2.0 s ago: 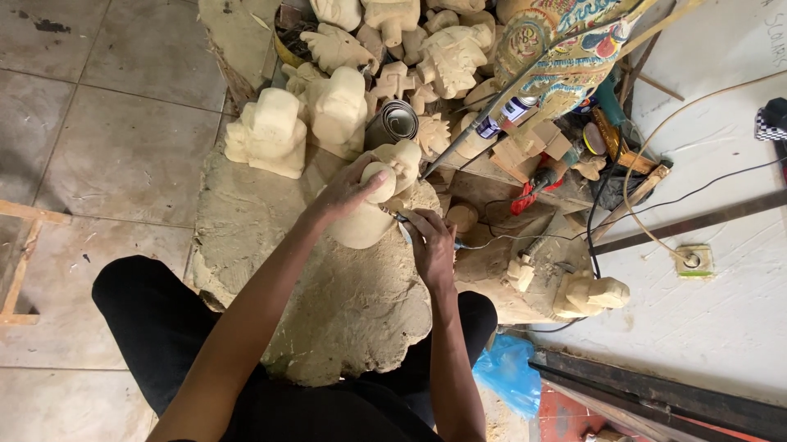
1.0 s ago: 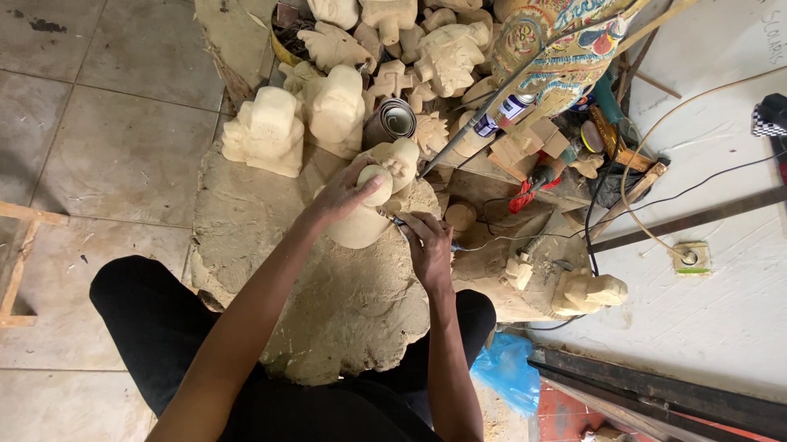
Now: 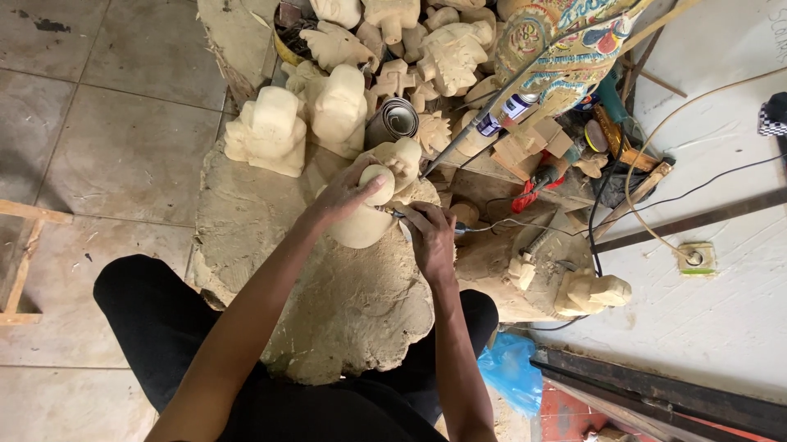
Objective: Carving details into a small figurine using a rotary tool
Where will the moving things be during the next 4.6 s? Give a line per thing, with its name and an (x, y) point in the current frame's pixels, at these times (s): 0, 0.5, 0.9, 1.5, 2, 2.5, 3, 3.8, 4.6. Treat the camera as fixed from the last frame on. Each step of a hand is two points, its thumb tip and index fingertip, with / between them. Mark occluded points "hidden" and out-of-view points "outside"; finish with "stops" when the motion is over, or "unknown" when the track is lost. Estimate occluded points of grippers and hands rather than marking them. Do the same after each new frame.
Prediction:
corded rotary tool: (414, 221) (419, 224) (417, 228) (418, 230) (415, 230) (416, 234) (422, 235) (415, 242) (414, 241)
left hand: (385, 177)/(386, 169) (383, 177)/(384, 170) (384, 176)/(385, 171) (383, 175)/(384, 171) (383, 177)/(384, 172) (383, 180)/(383, 174) (389, 194)/(382, 179) stops

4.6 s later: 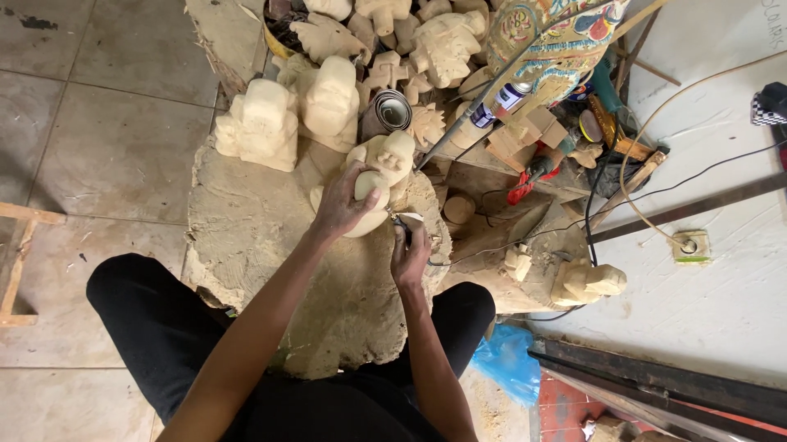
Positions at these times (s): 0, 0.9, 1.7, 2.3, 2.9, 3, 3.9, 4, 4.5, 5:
left hand: (381, 188)/(375, 172) (380, 169)/(374, 161) stops
right hand: (398, 223)/(400, 214) (400, 219)/(402, 213) (402, 219)/(402, 212) (402, 218)/(402, 211) (402, 220)/(402, 213) (402, 220)/(402, 213) (387, 215)/(387, 212) (383, 215)/(384, 212) (396, 218)/(398, 211) (399, 217)/(400, 211)

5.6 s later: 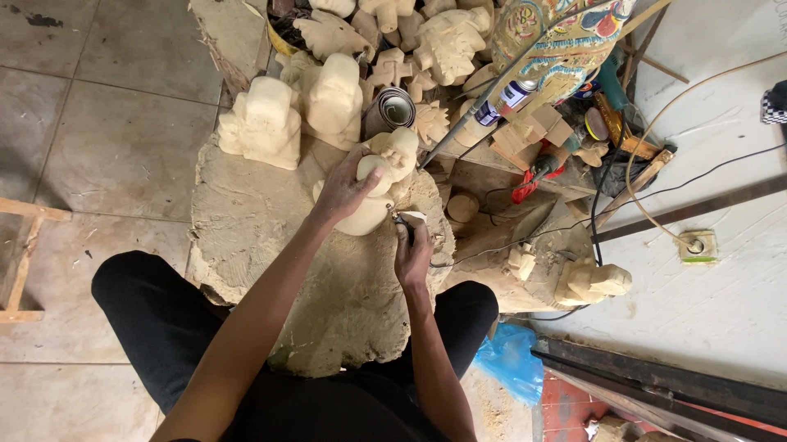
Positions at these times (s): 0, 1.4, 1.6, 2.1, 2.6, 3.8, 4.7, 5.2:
corded rotary tool: (409, 231) (419, 232) (424, 232) stops
left hand: (384, 166)/(378, 158) (383, 188)/(377, 171) stops

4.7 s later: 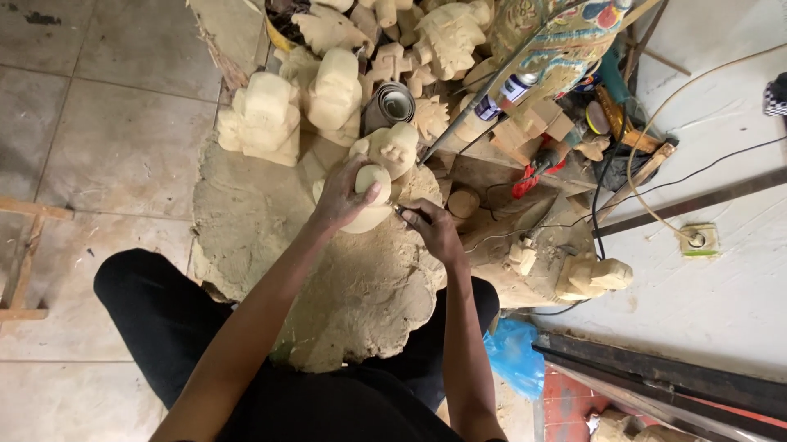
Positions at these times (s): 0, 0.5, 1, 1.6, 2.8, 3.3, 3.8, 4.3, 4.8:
pale wooden figurine with round peg: (364, 201) (364, 200) (364, 202) (369, 209) (380, 193) stops
left hand: (381, 181)/(374, 167) (381, 182)/(375, 166) (403, 202)/(385, 162) (394, 180)/(389, 170) (401, 159)/(400, 149) (400, 161)/(395, 151) (398, 159)/(397, 151) (392, 156)/(392, 146) (392, 159)/(387, 150)
right hand: (400, 213)/(399, 210) (401, 215)/(399, 211) (413, 207)/(410, 202) (411, 211)/(407, 204) (402, 203)/(405, 200) (414, 203)/(417, 196) (409, 204)/(408, 201) (411, 208)/(414, 207) (408, 208)/(411, 201)

